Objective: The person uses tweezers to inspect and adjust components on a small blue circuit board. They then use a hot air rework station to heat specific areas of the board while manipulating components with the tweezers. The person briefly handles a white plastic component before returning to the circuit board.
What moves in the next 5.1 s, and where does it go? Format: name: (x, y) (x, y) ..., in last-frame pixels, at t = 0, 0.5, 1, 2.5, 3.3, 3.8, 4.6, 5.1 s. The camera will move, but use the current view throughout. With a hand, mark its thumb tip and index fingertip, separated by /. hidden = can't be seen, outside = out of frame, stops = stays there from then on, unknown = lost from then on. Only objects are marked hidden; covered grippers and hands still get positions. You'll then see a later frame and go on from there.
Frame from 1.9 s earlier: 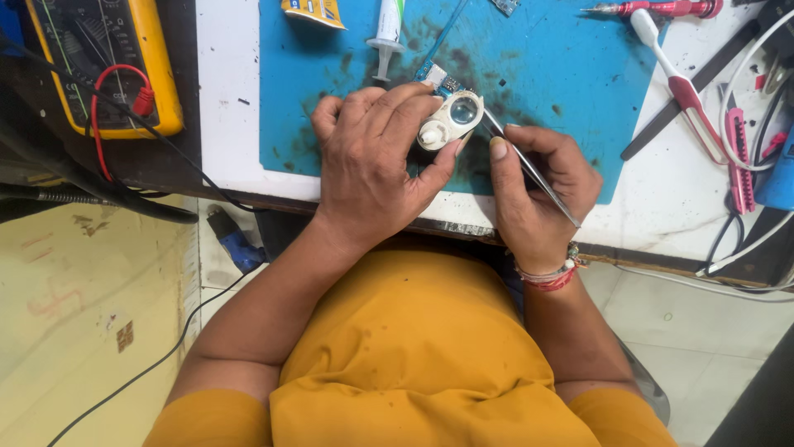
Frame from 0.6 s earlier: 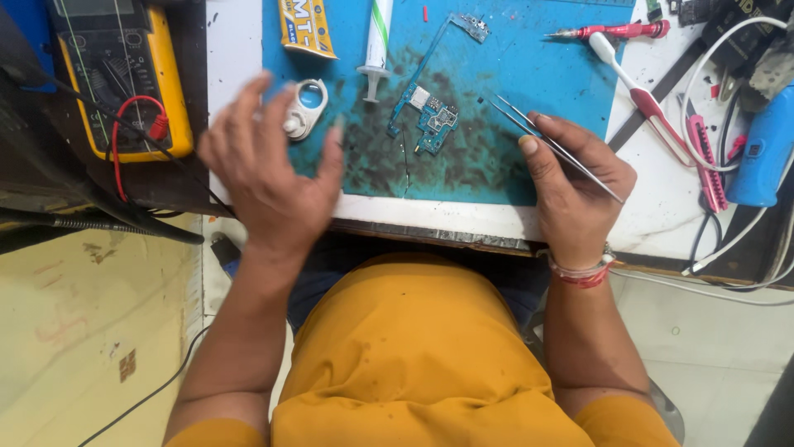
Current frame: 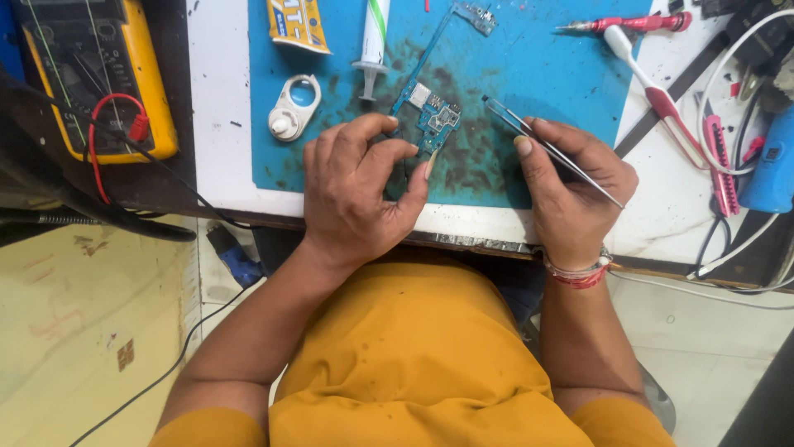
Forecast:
metal tweezers: (553, 153) (556, 150) (512, 168) stops
right hand: (525, 142)/(539, 124) (527, 139)/(539, 122) (486, 157)/(495, 143) stops

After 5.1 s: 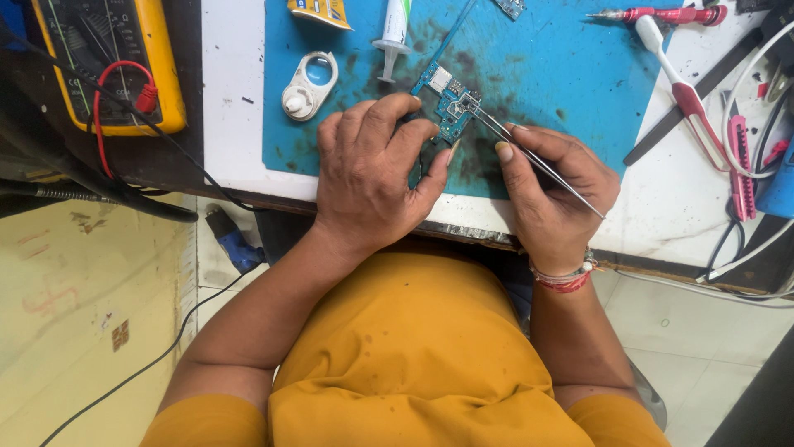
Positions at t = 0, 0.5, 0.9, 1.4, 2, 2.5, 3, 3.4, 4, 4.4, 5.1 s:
white plastic magnifying loupe: (309, 86) (309, 86) (309, 86) (309, 86) (463, 130) (467, 115) stops
metal tweezers: (535, 159) (538, 159) (553, 156) (545, 151) (554, 165) (551, 168) (551, 170) (547, 169) (542, 168) (543, 167) (550, 166)
left hand: (444, 157)/(429, 128) (444, 157)/(429, 128) (443, 158)/(428, 129) (346, 121)/(298, 72) (463, 150)/(449, 98) (477, 134)/(467, 85) (481, 137)/(468, 91) stops
right hand: (508, 148)/(520, 133) (513, 148)/(526, 131) (525, 141)/(540, 127) (525, 138)/(534, 116) (524, 143)/(542, 131) (519, 145)/(539, 135) (517, 147)/(538, 139) (511, 147)/(534, 137) (507, 145)/(529, 137) (506, 145)/(528, 138) (515, 144)/(534, 141)

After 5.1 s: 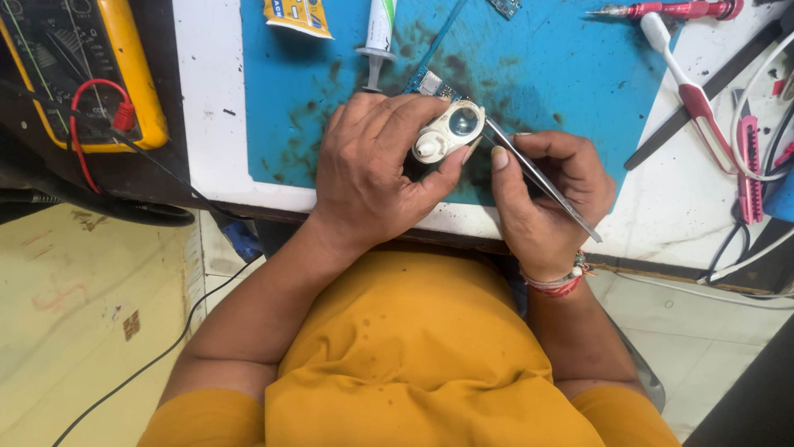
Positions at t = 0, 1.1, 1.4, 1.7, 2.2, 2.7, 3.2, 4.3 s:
white plastic magnifying loupe: (448, 132) (447, 133) (447, 133) (447, 133) (444, 131) (446, 131) (353, 131) (342, 131)
left hand: (463, 147)/(445, 106) (466, 149)/(446, 111) (464, 149)/(445, 111) (465, 148)/(445, 110) (463, 147)/(441, 109) (464, 147)/(443, 109) (375, 142)/(340, 108) (441, 171)/(438, 135)

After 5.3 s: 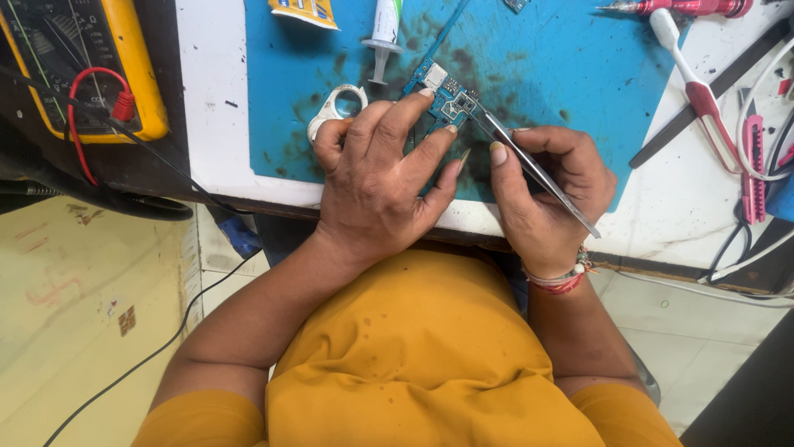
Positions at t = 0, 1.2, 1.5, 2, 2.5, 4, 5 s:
metal tweezers: (533, 169) (564, 181) (557, 186) (505, 338) (475, 313) (561, 120) (575, 119)
small blue circuit board: (447, 97) (453, 128) (453, 128) (453, 128) (453, 128) (459, 110) (479, 89)
black and yellow hot air gun: hidden hidden hidden outside (499, 264) (240, 294) (375, 24)
left hand: (455, 166)/(447, 131) (321, 217)/(297, 206) (108, 172)/(54, 169) (34, 277)/(44, 254) outside (249, 300)/(206, 265) outside
right hand: (500, 147)/(521, 144) (548, 160)/(546, 132) (525, 172)/(540, 145) (474, 292)/(478, 316) (396, 285)/(420, 320) (535, 127)/(532, 116) (535, 113)/(540, 105)

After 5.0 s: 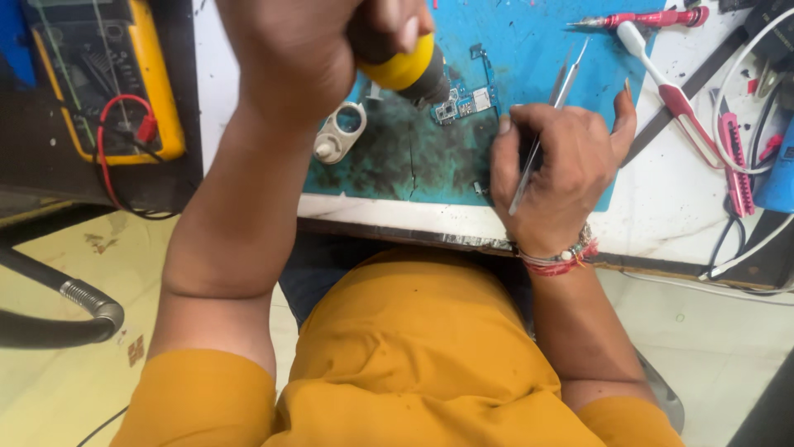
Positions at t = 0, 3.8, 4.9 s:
metal tweezers: (547, 124) (581, 84) (579, 85)
right hand: (513, 121)/(517, 113) (516, 88)/(541, 78) (513, 89)/(540, 80)

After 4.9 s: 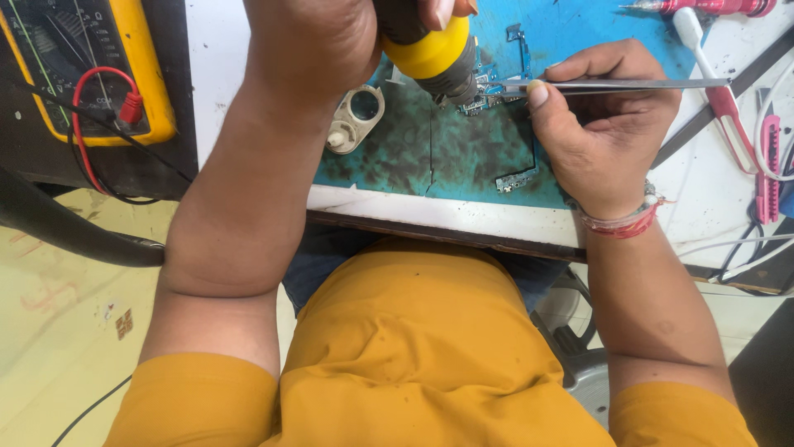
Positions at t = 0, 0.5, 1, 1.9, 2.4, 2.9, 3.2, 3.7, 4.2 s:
metal tweezers: (608, 84) (627, 87) (579, 142) (569, 142) stops
right hand: (536, 86)/(566, 76) (571, 75)/(587, 65) (533, 120)/(550, 120) (523, 121)/(544, 115) stops

